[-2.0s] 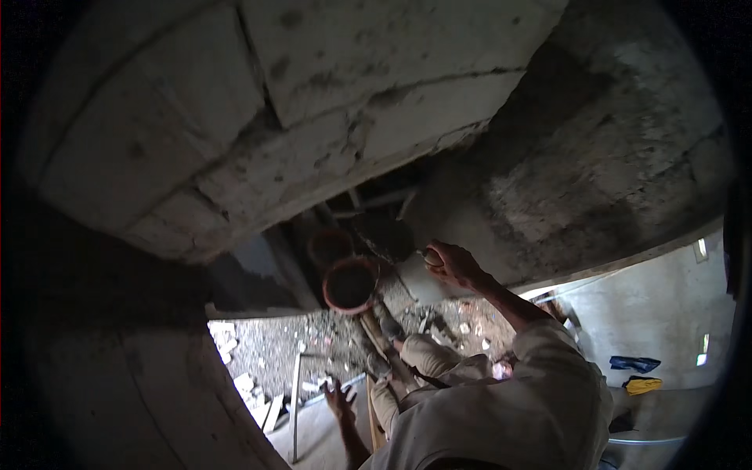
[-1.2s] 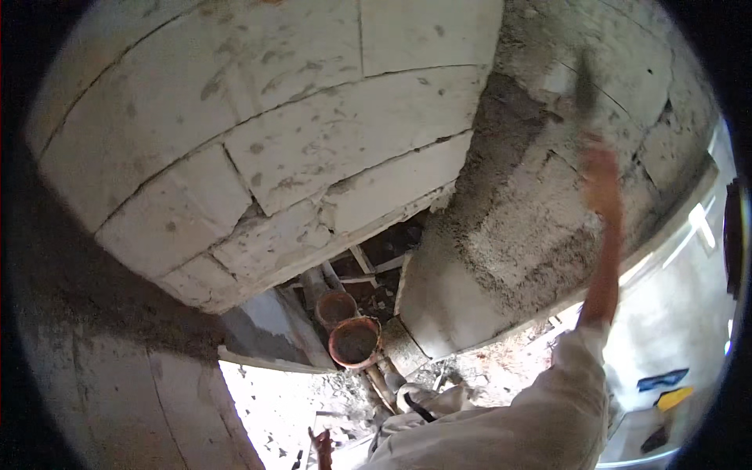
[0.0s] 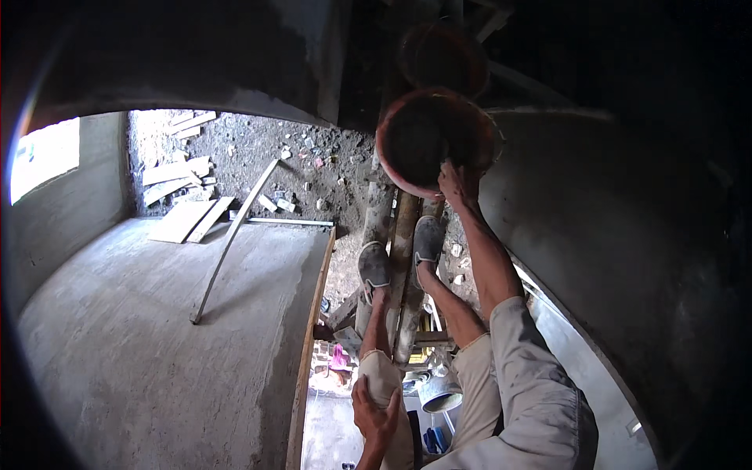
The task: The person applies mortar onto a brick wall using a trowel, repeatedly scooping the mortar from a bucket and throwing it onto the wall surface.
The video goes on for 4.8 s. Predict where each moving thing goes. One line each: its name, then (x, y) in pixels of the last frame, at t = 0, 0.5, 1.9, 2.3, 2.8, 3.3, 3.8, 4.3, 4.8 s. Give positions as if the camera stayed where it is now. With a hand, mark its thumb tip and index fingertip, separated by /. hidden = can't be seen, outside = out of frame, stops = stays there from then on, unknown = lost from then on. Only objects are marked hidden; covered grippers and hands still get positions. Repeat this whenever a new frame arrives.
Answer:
steel trowel with wooden handle: (437, 150) (454, 167) hidden (470, 172) (433, 150) (452, 165) hidden hidden hidden
left hand: (395, 391)/(362, 375) (385, 388)/(353, 368) (362, 388)/(338, 351) (380, 392)/(345, 373) (386, 389)/(355, 376) (380, 382)/(349, 363) (330, 333)/(300, 280) (343, 276)/(294, 202) (364, 372)/(350, 328)
right hand: (443, 167)/(446, 161) (478, 209)/(489, 193) (680, 402)/(687, 389) (508, 216)/(508, 193) (439, 173)/(440, 162) (478, 208)/(488, 189) unknown

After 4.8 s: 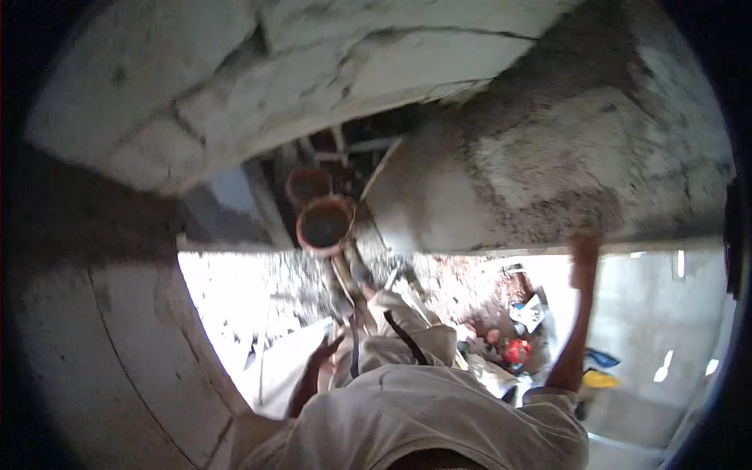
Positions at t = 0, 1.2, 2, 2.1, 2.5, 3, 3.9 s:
steel trowel with wooden handle: (577, 216) (321, 237) (333, 110) hidden (680, 94) (457, 201) (326, 240)
left hand: (345, 351)/(326, 333) (357, 353)/(338, 353) (302, 310)/(278, 291) (300, 297)/(275, 280) (306, 314)/(284, 302) (355, 348)/(334, 333) (366, 353)/(349, 353)
right hand: (568, 245)/(573, 230) (339, 243)/(336, 234) (472, 153)/(465, 93) (605, 26)/outside (653, 127)/(663, 115) (475, 236)/(480, 224) (336, 242)/(335, 239)

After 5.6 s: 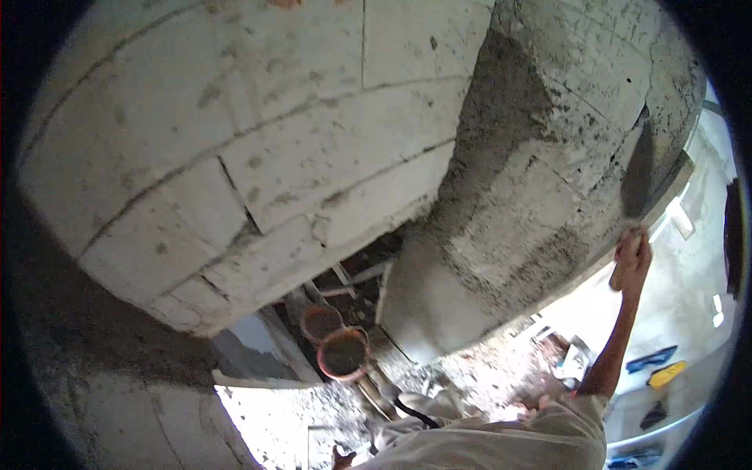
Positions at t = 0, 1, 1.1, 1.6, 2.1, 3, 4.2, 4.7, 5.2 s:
steel trowel with wooden handle: (635, 194) (366, 302) (353, 315) (347, 338) (335, 357) (379, 376) (412, 392) (309, 265) (632, 55)
orange mortar bucket with yellow handle: (343, 354) (343, 354) (339, 353) (337, 357) (356, 387) (329, 406) (356, 399) (336, 421) (335, 429)
left hand: (350, 439)/(327, 430) (396, 448)/(382, 453) (395, 447)/(381, 451) (358, 434)/(359, 440) (339, 409)/(340, 410) (351, 402)/(357, 415) (367, 396)/(375, 409) (314, 417)/(313, 416) (330, 427)/(319, 419)
right hand: (624, 232)/(620, 229) (369, 327)/(372, 326) (359, 331)/(362, 330) (349, 356)/(353, 357) (352, 386)/(357, 385) (414, 376)/(408, 368) (437, 395)/(433, 384) (452, 274)/(414, 227) (636, 104)/(625, 98)

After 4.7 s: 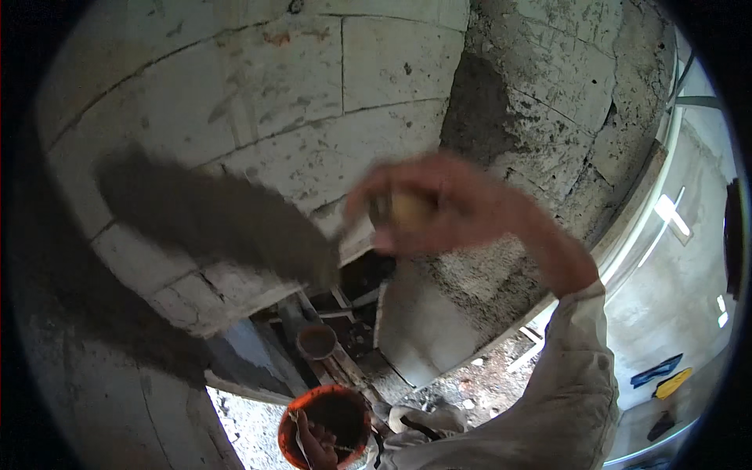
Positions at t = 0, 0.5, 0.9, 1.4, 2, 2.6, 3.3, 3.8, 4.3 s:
steel trowel with wooden handle: (276, 235) (590, 54) (426, 333) (400, 379) (371, 426) (386, 389) (522, 46) (419, 346) hidden
orange mortar bucket with yellow handle: (325, 429) (322, 434) (342, 408) (356, 402) (350, 422) (342, 410) (331, 409) (343, 403) (351, 414)
left hand: (303, 421)/(302, 421) (315, 429)/(305, 421) (329, 401)/(331, 411) (404, 382)/(394, 397) (384, 396)/(377, 411) (339, 398)/(339, 412) (327, 418)/(307, 403) (331, 392)/(330, 405) (390, 387)/(384, 398)
right hand: (382, 245)/(357, 213) (598, 101)/(590, 98) (455, 353)/(454, 342) (412, 393)/(406, 385) (413, 416)/(408, 409) (425, 383)/(423, 375) (522, 85)/(523, 74) (459, 355)/(454, 342) (393, 392)/(386, 385)

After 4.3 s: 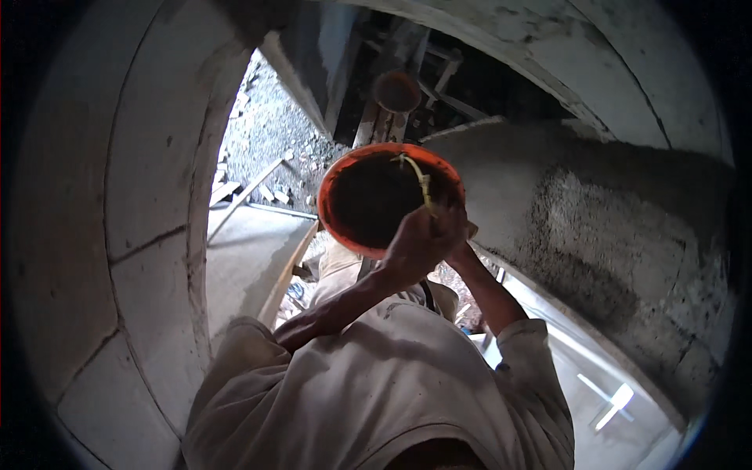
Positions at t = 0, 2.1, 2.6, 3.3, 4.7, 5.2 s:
steel trowel with wooden handle: hidden (545, 208) (443, 219) (379, 173) (399, 168) (372, 177)
orange mortar bucket with yellow handle: (391, 201) (407, 167) (381, 153) (359, 170) (383, 157) (375, 156)
left hand: (465, 227)/(445, 229) (424, 160)/(399, 164) (394, 164)/(386, 166) (328, 160)/(330, 168) (375, 130)/(372, 138) (355, 127)/(359, 136)
right hand: (433, 213)/(435, 199) (537, 250)/(537, 247) (432, 246)/(437, 247) (403, 199)/(400, 183) (407, 175)/(407, 169) (371, 189)/(372, 186)

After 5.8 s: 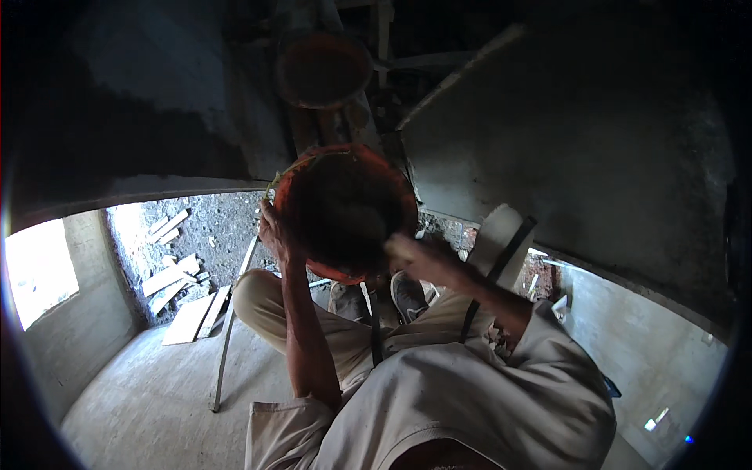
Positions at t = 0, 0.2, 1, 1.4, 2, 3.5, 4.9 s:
steel trowel with wooden handle: (370, 229) (383, 210) (361, 251) (399, 208) (381, 224) (374, 229) (388, 210)
orange mortar bucket with yellow handle: (343, 213) (350, 214) (353, 213) (364, 206) (363, 208) (354, 215) (356, 218)
left hand: (264, 195)/(285, 195) (275, 187)/(292, 190) (282, 176)/(296, 175) (297, 164)/(312, 165) (295, 173)/(306, 176) (277, 192)/(296, 189) (292, 175)/(305, 182)
right hand: (394, 259)/(390, 232) (399, 232)/(398, 206) (400, 265)/(388, 238) (413, 231)/(412, 219) (388, 242)/(376, 225) (391, 236)/(381, 240) (422, 225)/(407, 207)

